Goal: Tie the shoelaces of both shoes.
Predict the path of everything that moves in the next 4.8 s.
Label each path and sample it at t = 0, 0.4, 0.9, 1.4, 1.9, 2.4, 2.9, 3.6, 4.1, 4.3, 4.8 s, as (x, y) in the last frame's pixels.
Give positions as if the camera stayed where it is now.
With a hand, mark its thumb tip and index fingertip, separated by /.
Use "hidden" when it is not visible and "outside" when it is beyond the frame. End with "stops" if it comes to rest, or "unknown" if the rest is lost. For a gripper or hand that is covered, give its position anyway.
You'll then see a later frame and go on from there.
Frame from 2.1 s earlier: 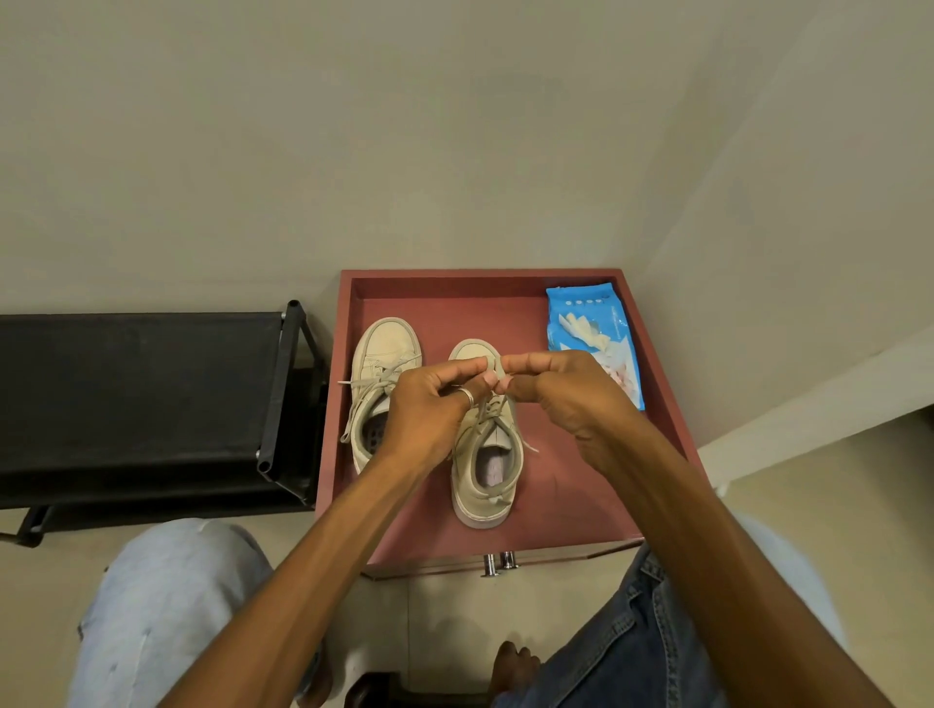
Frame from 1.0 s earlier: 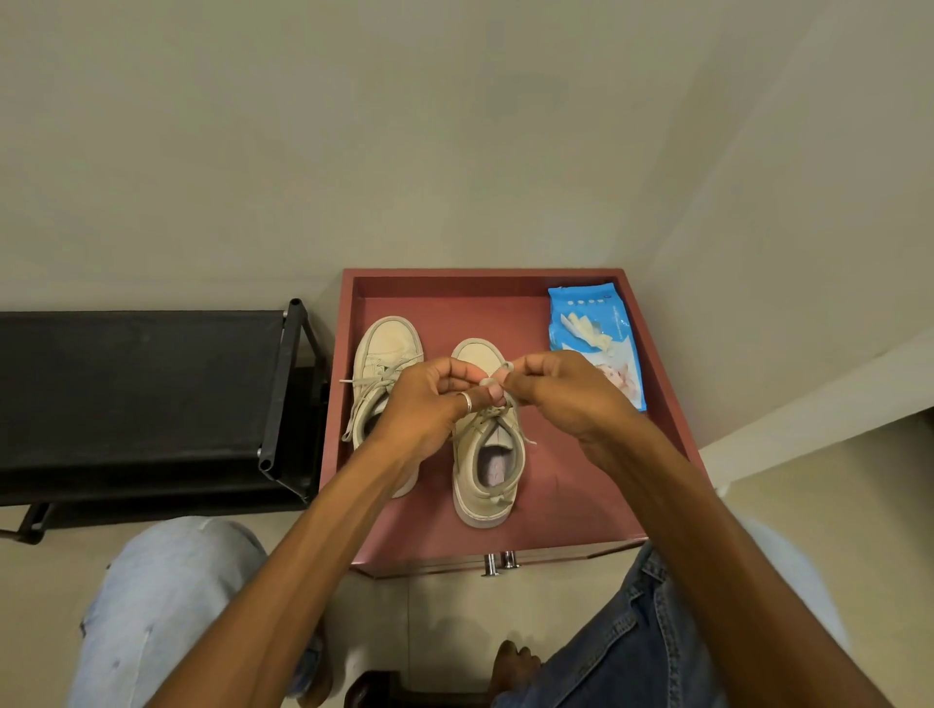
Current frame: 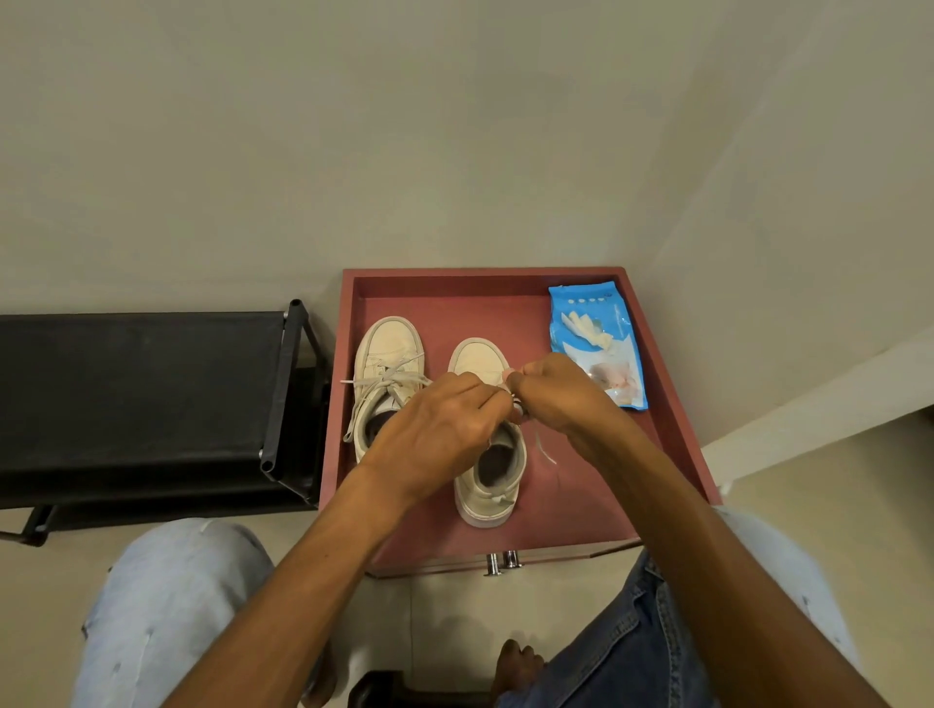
left hand: (497, 412)/(498, 415) (486, 408)/(477, 403) (482, 395)/(476, 388) (448, 389)/(445, 388) (404, 401)/(424, 400) (447, 419)/(482, 383) (460, 417)/(476, 414) (465, 419)/(465, 428) (468, 415)/(470, 416) (457, 413)/(462, 415) (473, 419)/(469, 404)
right hand: (506, 370)/(511, 403) (490, 367)/(498, 394) (486, 388)/(499, 400) (542, 389)/(551, 410) (567, 408)/(571, 402) (509, 407)/(519, 407) (525, 404)/(519, 410) (527, 421)/(514, 417) (524, 410)/(527, 408) (523, 408)/(522, 408) (526, 439)/(510, 385)

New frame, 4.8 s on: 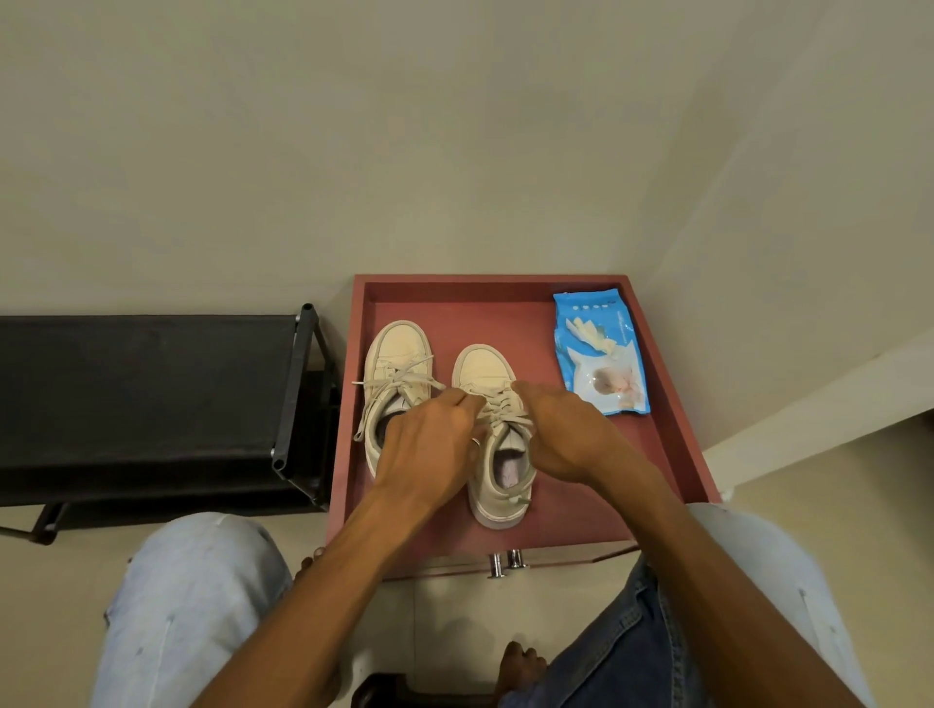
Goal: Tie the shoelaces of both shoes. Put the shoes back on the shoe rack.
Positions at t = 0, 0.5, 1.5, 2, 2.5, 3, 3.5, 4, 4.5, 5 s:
cream lace-up sneaker: (394, 394) (394, 394) (400, 405) (364, 398) (61, 474) outside outside outside (53, 482) (77, 472)
cream lace-up sneaker: (498, 434) (490, 431) (483, 411) (455, 393) (236, 425) outside outside (82, 538) (116, 475) (126, 480)
left hand: (481, 420)/(477, 405) (441, 441)/(421, 411) (408, 464)/(402, 451) (379, 471)/(385, 478) (142, 569)/(166, 558) outside outside (32, 600)/(40, 598) (86, 503)/(88, 497) (120, 482)/(112, 468)
right hand: (533, 440)/(516, 388) (508, 453)/(519, 431) (485, 478)/(484, 451) (446, 480)/(443, 481) (260, 558)/(243, 548) outside outside (67, 607)/(87, 586) (123, 508)/(129, 500) (138, 496)/(143, 479)

